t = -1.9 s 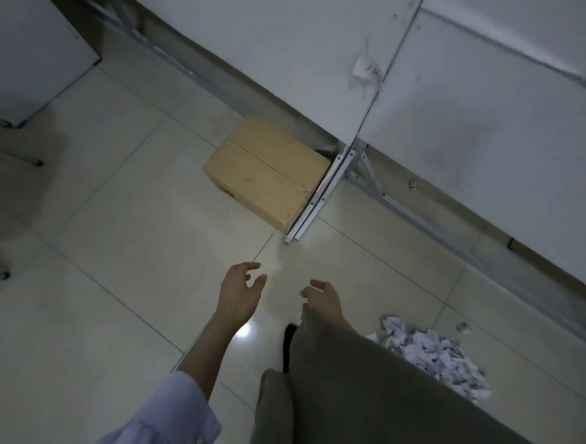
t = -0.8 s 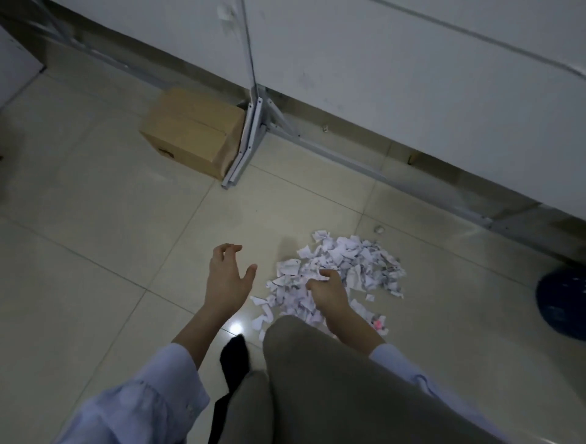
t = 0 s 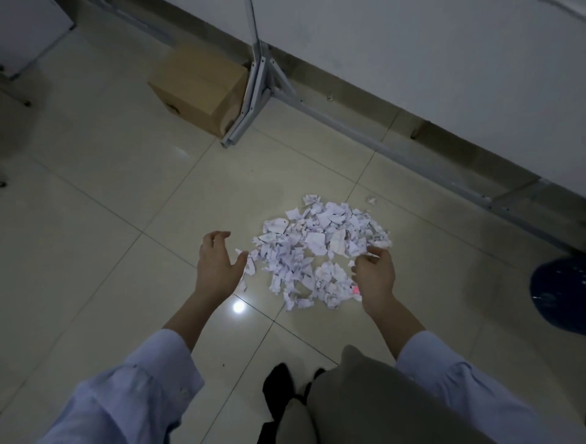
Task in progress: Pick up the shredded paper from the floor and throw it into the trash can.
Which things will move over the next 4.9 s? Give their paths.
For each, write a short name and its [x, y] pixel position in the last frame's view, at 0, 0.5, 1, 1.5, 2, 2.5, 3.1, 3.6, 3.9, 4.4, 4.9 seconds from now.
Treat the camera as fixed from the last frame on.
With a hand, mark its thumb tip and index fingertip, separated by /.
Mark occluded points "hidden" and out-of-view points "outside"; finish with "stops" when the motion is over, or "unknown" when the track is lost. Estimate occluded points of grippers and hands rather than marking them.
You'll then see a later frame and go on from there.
bunch of shredded white paper: [313, 244] [313, 244] [312, 245] [312, 240] [310, 243] [318, 244] [346, 231] [474, 228] [581, 250] outside outside
left hand: [244, 253]/[226, 235] [246, 264]/[225, 244] [275, 272]/[250, 242] [287, 263]/[267, 227] [312, 264]/[294, 227] [320, 261]/[317, 237] [349, 250]/[349, 224] [466, 255]/[483, 226] [567, 272]/outside outside outside
right hand: [362, 258]/[366, 249] [342, 256]/[353, 244] [356, 231]/[372, 220] [338, 228]/[354, 211] [316, 238]/[323, 224] [316, 236]/[320, 228] [350, 224]/[352, 219] [493, 222]/[492, 215] outside outside outside

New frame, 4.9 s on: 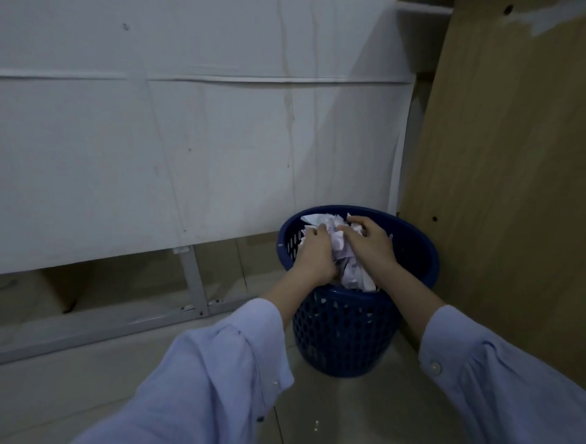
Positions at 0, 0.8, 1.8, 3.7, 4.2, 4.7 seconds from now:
left hand: [340, 257]/[329, 232] [298, 276]/[292, 268] outside outside outside outside
right hand: [340, 223]/[344, 219] [319, 244]/[320, 239] outside outside unknown

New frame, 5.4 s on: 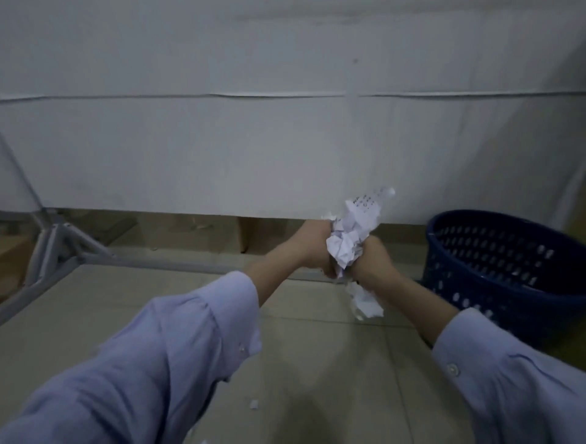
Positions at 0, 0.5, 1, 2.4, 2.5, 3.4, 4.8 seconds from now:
bunch of shredded white paper: [351, 233] [502, 217] [520, 271] hidden hidden hidden hidden
bunch of shredded white paper: [122, 362] [122, 362] [122, 362] [122, 362] [122, 362] [122, 362] [102, 375]
left hand: [342, 271]/[339, 252] [483, 250]/[475, 231] [484, 257]/[488, 264] [205, 326]/[207, 313] [178, 351]/[177, 337] outside [78, 441]/[32, 412]
right hand: [339, 256]/[338, 255] [503, 246]/[503, 236] [524, 265]/[522, 269] [296, 301]/[295, 291] [274, 322]/[274, 310] outside/[203, 410] [122, 368]/[148, 334]

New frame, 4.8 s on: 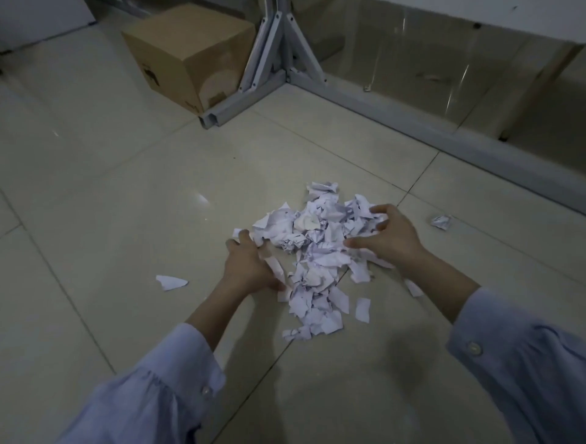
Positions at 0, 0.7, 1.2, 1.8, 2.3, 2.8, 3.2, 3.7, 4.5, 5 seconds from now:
bunch of shredded white paper: [316, 233] [324, 239] [325, 241] [350, 232] [458, 222] outside hidden hidden hidden hidden
left hand: [287, 288]/[248, 234] [313, 276]/[290, 221] [327, 262]/[317, 228] [344, 270]/[329, 229] [441, 281]/[434, 232] outside unknown
right hand: [343, 240]/[369, 209] [326, 273]/[334, 203] [322, 264]/[322, 231] [348, 263]/[346, 240] [447, 274]/[440, 228] outside unknown

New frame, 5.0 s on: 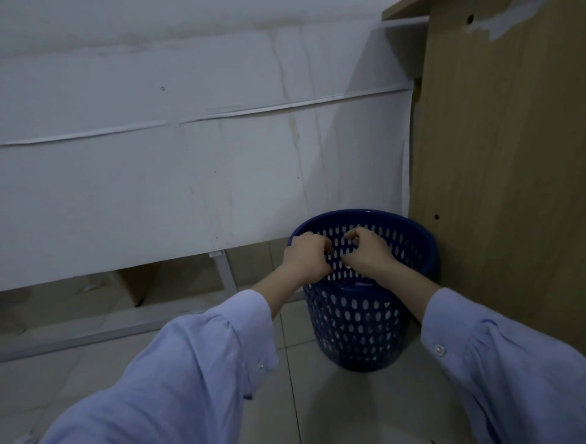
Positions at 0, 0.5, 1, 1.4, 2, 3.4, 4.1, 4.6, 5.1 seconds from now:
left hand: [329, 265]/[330, 249] [229, 258]/[234, 250] outside outside outside outside outside outside outside
right hand: [343, 257]/[346, 234] [253, 251]/[248, 239] [2, 342]/outside outside outside outside outside outside outside

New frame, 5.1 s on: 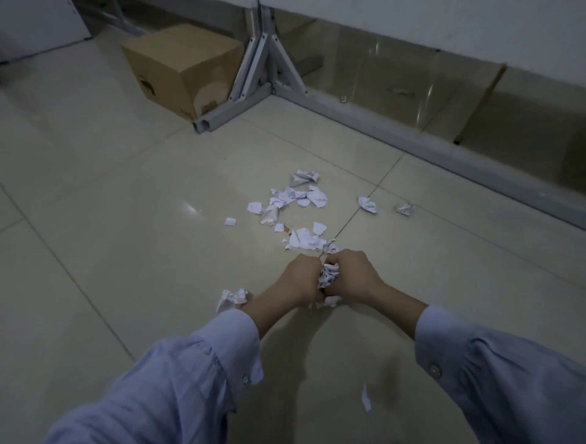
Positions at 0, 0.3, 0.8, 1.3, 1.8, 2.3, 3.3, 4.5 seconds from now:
bunch of shredded white paper: [327, 275] [377, 268] [524, 243] outside hidden outside hidden hidden
few small white paper scraps: [501, 356] [501, 356] [501, 356] [501, 356] [501, 356] [501, 356] [501, 356] [473, 334]
left hand: [321, 296]/[313, 280] [368, 289]/[359, 270] [494, 270]/[481, 249] outside unknown
right hand: [326, 290]/[336, 283] [371, 283]/[382, 277] [514, 265]/[554, 264] outside unknown

